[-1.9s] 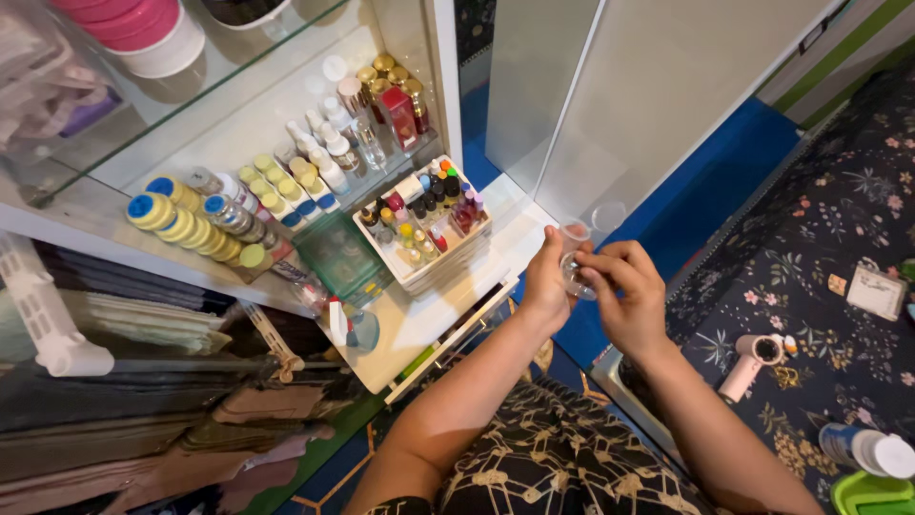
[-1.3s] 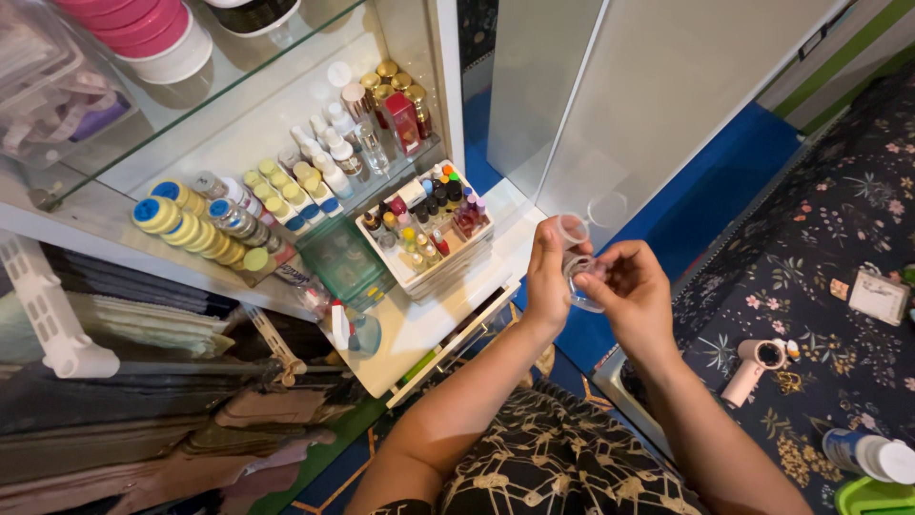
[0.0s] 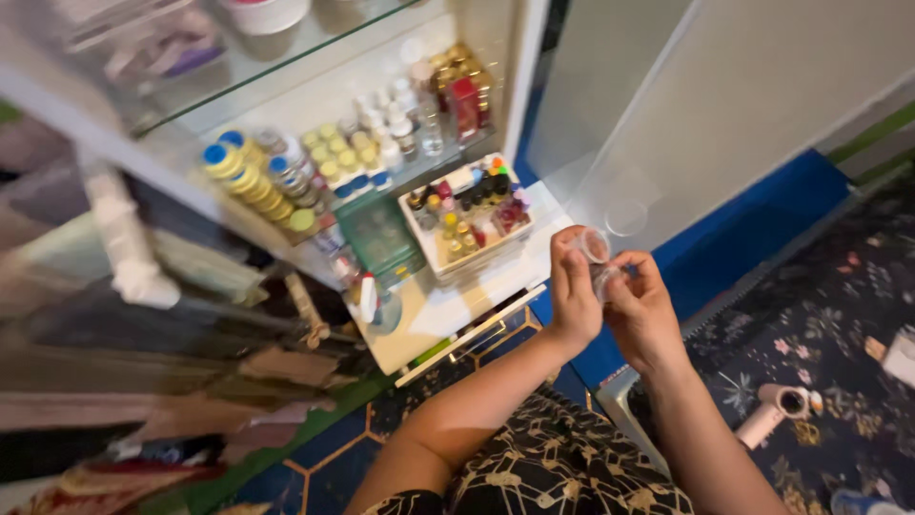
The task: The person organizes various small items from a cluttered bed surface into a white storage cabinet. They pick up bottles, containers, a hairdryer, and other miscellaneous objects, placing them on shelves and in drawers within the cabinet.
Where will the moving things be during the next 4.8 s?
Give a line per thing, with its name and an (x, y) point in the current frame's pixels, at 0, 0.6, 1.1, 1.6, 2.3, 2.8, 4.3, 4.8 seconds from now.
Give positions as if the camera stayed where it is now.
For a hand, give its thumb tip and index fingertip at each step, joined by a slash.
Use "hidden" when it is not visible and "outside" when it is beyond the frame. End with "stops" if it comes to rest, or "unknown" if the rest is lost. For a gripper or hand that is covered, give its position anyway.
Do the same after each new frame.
small clear pot with hinged lid: (593, 246) (480, 308) (492, 285) (462, 298) (409, 302) (402, 293) (622, 232) (740, 258)
small clear round pot: (609, 282) (522, 303) (514, 289) (477, 290) hidden hidden (642, 279) (753, 312)
left hand: (569, 256)/(588, 239) (459, 295)/(472, 292) (501, 300)/(504, 279) (485, 305)/(471, 281) (410, 299)/(413, 291) (396, 288)/(405, 285) (628, 227)/(627, 222) (734, 245)/(745, 246)
right hand: (615, 279)/(616, 261) (519, 316)/(520, 291) (516, 314)/(522, 275) (484, 307)/(488, 276) (464, 254)/(466, 247) (468, 268)/(467, 267) (637, 304)/(648, 271) (845, 351)/(826, 325)

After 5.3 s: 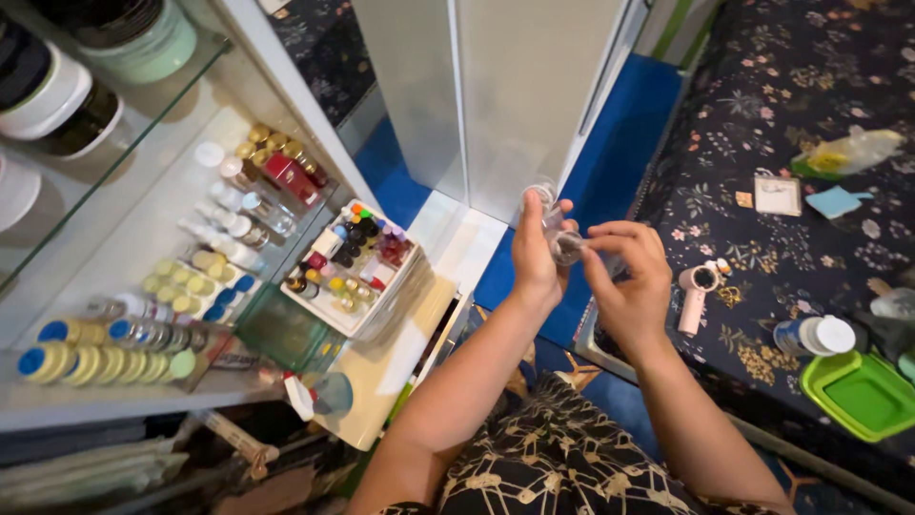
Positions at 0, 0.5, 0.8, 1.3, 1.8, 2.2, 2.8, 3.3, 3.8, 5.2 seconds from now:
small clear pot with hinged lid: (540, 200) (595, 205) (665, 226) (766, 295) (791, 296) (776, 292) (857, 278) (902, 283) (883, 298) (804, 287)
small clear round pot: (566, 248) (613, 261) (675, 284) (757, 330) (782, 328) (761, 323) (833, 306) (870, 314) (855, 329) (811, 315)
left hand: (525, 198)/(548, 198) (594, 204)/(605, 208) (673, 234)/(667, 233) (774, 298)/(767, 295) (799, 300)/(788, 299) (766, 291)/(754, 281) (839, 276)/(850, 275) (884, 278)/(900, 278) (880, 301)/(893, 301) (805, 270)/(812, 267)
right hand: (588, 250)/(591, 245) (655, 287)/(643, 265) (666, 306)/(670, 284) (853, 365)/(830, 363) (839, 337)/(831, 342) (830, 316)/(819, 313) (885, 286)/(889, 271) outside outside (824, 322)/(840, 308)

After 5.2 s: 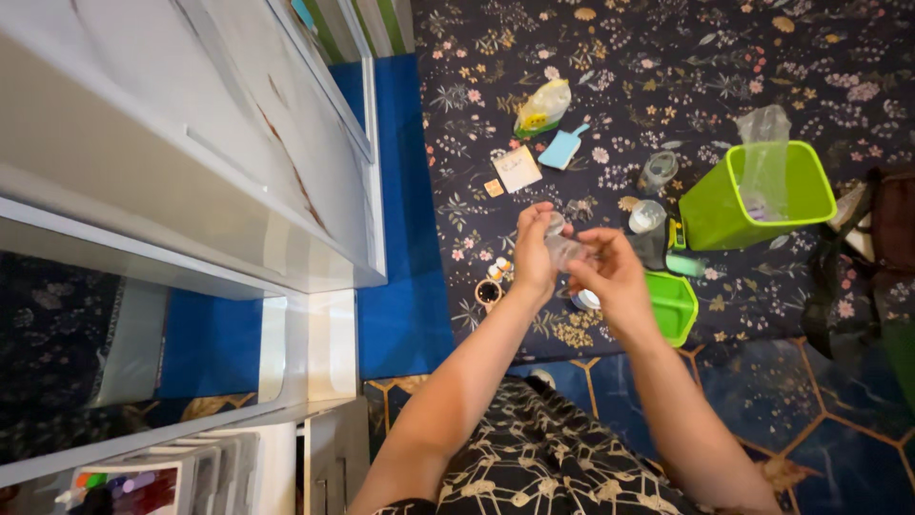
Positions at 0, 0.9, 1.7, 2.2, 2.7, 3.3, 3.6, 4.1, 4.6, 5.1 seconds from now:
small clear pot with hinged lid: (553, 227) (486, 276) (566, 186) (564, 186) (521, 186) (515, 197) (538, 196) (566, 228) (573, 303) (611, 347)
small clear round pot: (568, 253) hidden (559, 209) (540, 211) (520, 213) (513, 227) (527, 241) (558, 271) (557, 351) hidden
left hand: (544, 215)/(550, 206) (475, 266)/(482, 264) (563, 185)/(565, 182) (571, 183)/(560, 183) (518, 187)/(518, 187) (509, 205)/(506, 198) (543, 208)/(536, 188) (561, 245)/(562, 230) (562, 326)/(563, 302) (597, 358)/(593, 327)
right hand: (573, 263)/(579, 239) (594, 210)/(592, 184) (586, 195)/(577, 169) (577, 194)/(574, 188) (567, 209)/(565, 206) (553, 196)/(561, 193) (565, 191)/(560, 179) (601, 221)/(596, 217) (611, 335)/(597, 309) (621, 350)/(620, 338)

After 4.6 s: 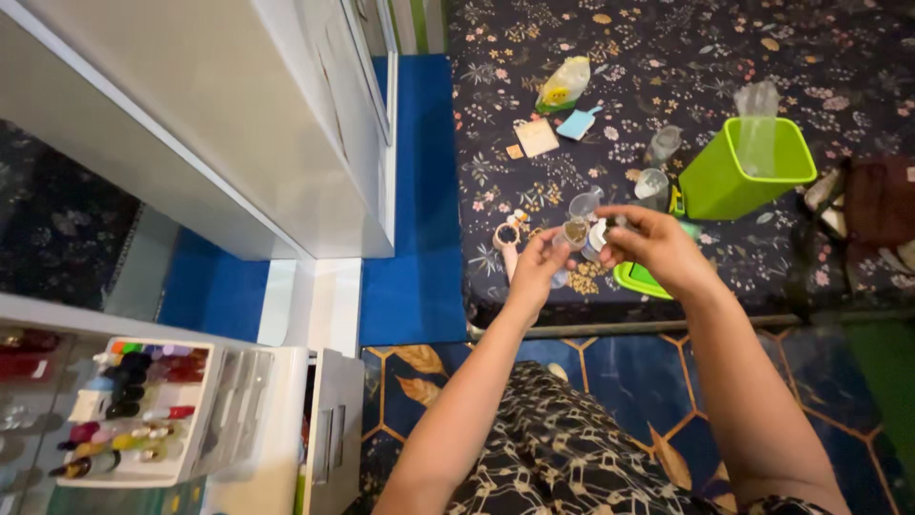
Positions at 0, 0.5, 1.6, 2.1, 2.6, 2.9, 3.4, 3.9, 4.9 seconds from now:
small clear pot with hinged lid: (576, 229) (611, 252) (637, 242) (625, 241) (572, 252) (582, 266) (618, 250) (550, 264) (183, 494)
small clear round pot: (559, 275) hidden (620, 279) (610, 292) (563, 299) (560, 308) (601, 294) (546, 313) outside
left hand: (566, 246)/(567, 232) (598, 264)/(595, 241) (618, 249)/(624, 235) (616, 253)/(620, 235) (579, 272)/(559, 239) (600, 291)/(560, 251) (630, 272)/(613, 241) (528, 283)/(514, 251) outside
right hand: (613, 234)/(601, 217) (621, 247)/(620, 241) (644, 263)/(665, 234) (635, 260)/(646, 246) (598, 245)/(567, 218) (586, 266)/(553, 245) (644, 256)/(604, 230) (569, 260)/(539, 253) (181, 480)/(174, 484)

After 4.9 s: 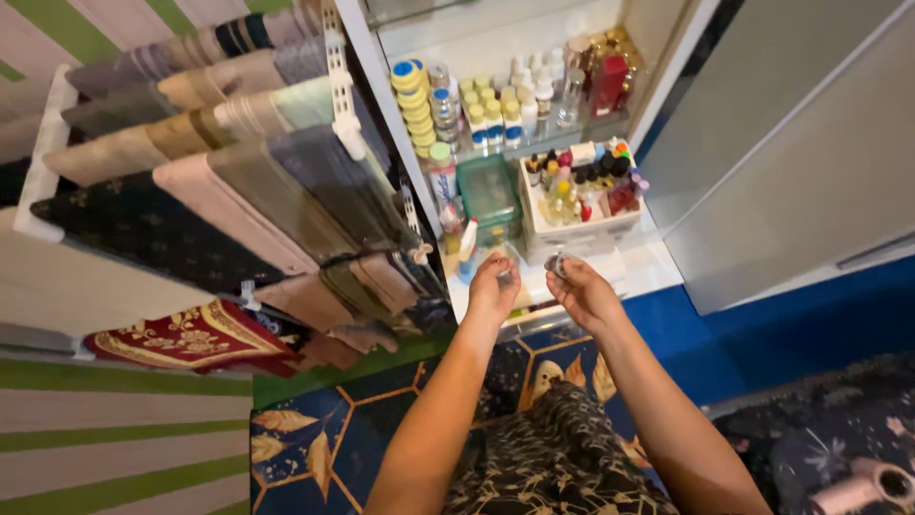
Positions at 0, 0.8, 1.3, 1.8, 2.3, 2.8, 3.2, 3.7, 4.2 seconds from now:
small clear pot with hinged lid: (556, 266) (523, 212) (501, 199) hidden hidden hidden hidden hidden hidden
small clear round pot: (505, 273) (504, 218) (489, 214) (476, 211) (473, 214) (511, 181) (505, 173) hidden hidden
left hand: (502, 261)/(496, 254) (511, 207)/(506, 218) (501, 220)/(493, 228) (471, 200)/(473, 198) (477, 212)/(478, 205) (516, 181)/(512, 172) (502, 167)/(499, 167) (507, 176)/(497, 168) (721, 250)/(722, 246)
right hand: (568, 261)/(560, 256) (518, 210)/(521, 205) (493, 207)/(498, 190) (506, 175)/(504, 170) (506, 183)/(506, 184) (562, 167)/(570, 169) (555, 210)/(558, 209) (554, 220)/(557, 219) (731, 354)/(735, 358)

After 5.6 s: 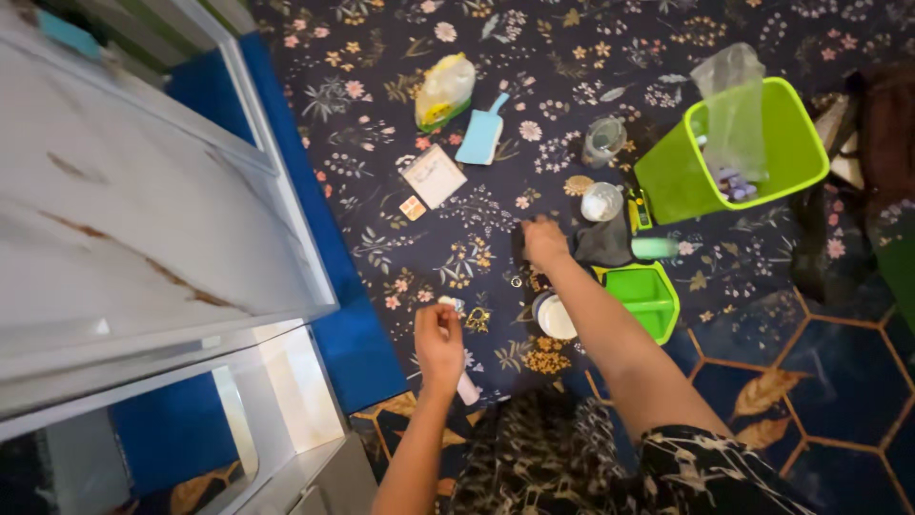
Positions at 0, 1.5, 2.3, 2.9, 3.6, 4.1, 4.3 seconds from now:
grey and yellow cloth: (605, 242) (458, 203) (443, 205) stops
mint green spray bottle: (653, 248) (630, 232) hidden hidden (546, 245) stops
light blue brush: (480, 136) (480, 136) (457, 139) (510, 229) (470, 283) stops
small white and orange trinket: (450, 303) (450, 303) (450, 303) (450, 303) (450, 303) (425, 300) (419, 289)
left hand: (453, 317)/(451, 311) (462, 208)/(453, 205) (393, 302)/(381, 296) (435, 290)/(420, 277) (401, 322)/(387, 311) (429, 305)/(413, 296) (426, 293)/(410, 292)
right hand: (527, 253)/(525, 232) (639, 255)/(643, 231) (451, 142)/(458, 155) (524, 238)/(527, 232) (483, 294)/(483, 281) (524, 246)/(527, 237) (602, 289)/(604, 260)

